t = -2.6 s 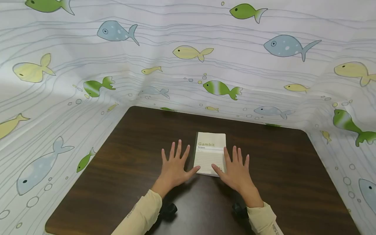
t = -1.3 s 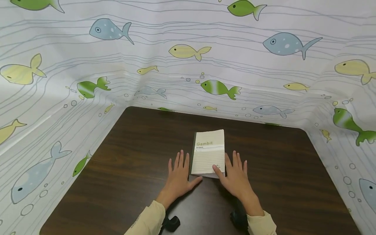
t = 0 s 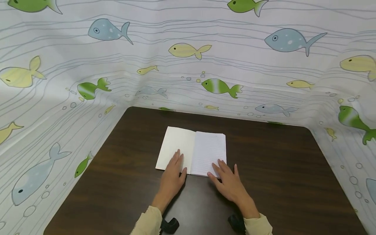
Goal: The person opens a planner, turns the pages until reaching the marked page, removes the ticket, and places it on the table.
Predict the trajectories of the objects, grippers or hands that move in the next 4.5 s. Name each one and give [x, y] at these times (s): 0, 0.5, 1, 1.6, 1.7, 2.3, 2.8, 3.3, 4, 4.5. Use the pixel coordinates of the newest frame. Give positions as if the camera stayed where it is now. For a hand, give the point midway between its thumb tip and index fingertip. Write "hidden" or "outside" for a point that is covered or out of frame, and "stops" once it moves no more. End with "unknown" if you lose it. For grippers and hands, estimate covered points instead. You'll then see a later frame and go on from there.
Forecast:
left hand: [181, 163] [191, 168] unknown
right hand: [208, 171] [212, 169] [213, 169] [201, 167] [197, 167] [199, 161] [204, 160] [202, 163] [204, 168] [195, 167]

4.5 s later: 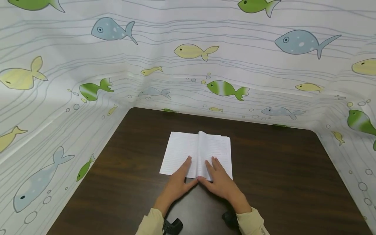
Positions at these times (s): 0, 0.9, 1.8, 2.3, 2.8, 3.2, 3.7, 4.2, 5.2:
left hand: [192, 170] [180, 163] [199, 177] [199, 178] [197, 174] [195, 172] [192, 171] [189, 168] [194, 170]
right hand: [200, 171] [219, 158] [214, 166] [211, 168] [210, 168] [200, 169] [203, 169] [220, 159] [217, 166]

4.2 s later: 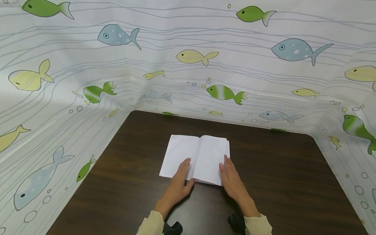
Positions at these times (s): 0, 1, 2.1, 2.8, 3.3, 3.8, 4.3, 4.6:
left hand: [189, 170] [194, 172] [194, 175] [191, 173] [191, 173] [189, 170] [178, 163] [172, 162]
right hand: [220, 161] [217, 169] [211, 170] [199, 172] [202, 174] [207, 168] [214, 162] [211, 167]

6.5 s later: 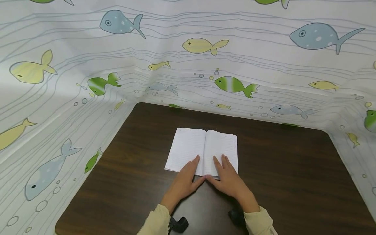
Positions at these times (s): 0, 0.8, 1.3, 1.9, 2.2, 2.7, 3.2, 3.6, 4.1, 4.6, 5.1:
pale yellow paper ticket: hidden hidden [216, 155] [216, 155] [216, 155] [219, 155] [220, 158] [226, 160] [257, 162] [266, 168] [264, 167]
left hand: [199, 168] [198, 168] [193, 161] [192, 162] [204, 171] [203, 171] stops
right hand: [208, 168] [217, 171] [227, 159] [219, 166] [209, 175] [215, 171] [225, 144] [230, 143] [270, 146] [276, 152] [260, 149]

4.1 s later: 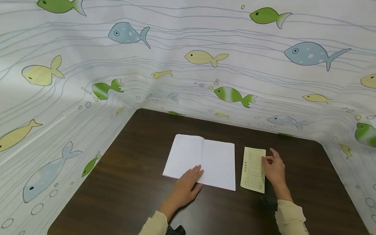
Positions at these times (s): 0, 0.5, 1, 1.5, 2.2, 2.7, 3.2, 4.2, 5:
cream Gambit planner notebook: [201, 162] [201, 162] [201, 162] [201, 162] [204, 160] [203, 160] [204, 161] [206, 160] [219, 164]
pale yellow paper ticket: [253, 170] [262, 176] [260, 174] [264, 174] stops
left hand: [200, 180] [200, 179] [200, 180] [193, 174] [166, 161] [167, 164] [194, 175] [175, 161] [202, 171]
right hand: [266, 154] [272, 160] [257, 156] [206, 176] [214, 179] [215, 179] [214, 181] [215, 182] [234, 170]

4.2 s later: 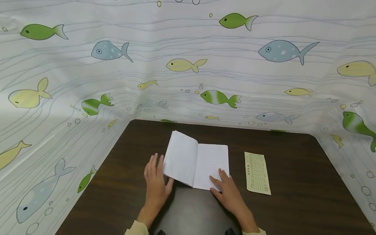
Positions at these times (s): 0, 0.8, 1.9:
cream Gambit planner notebook: [197, 163] [210, 166] [210, 167]
left hand: [165, 167] [192, 175] [197, 185]
right hand: [208, 185] [225, 171] [204, 185]

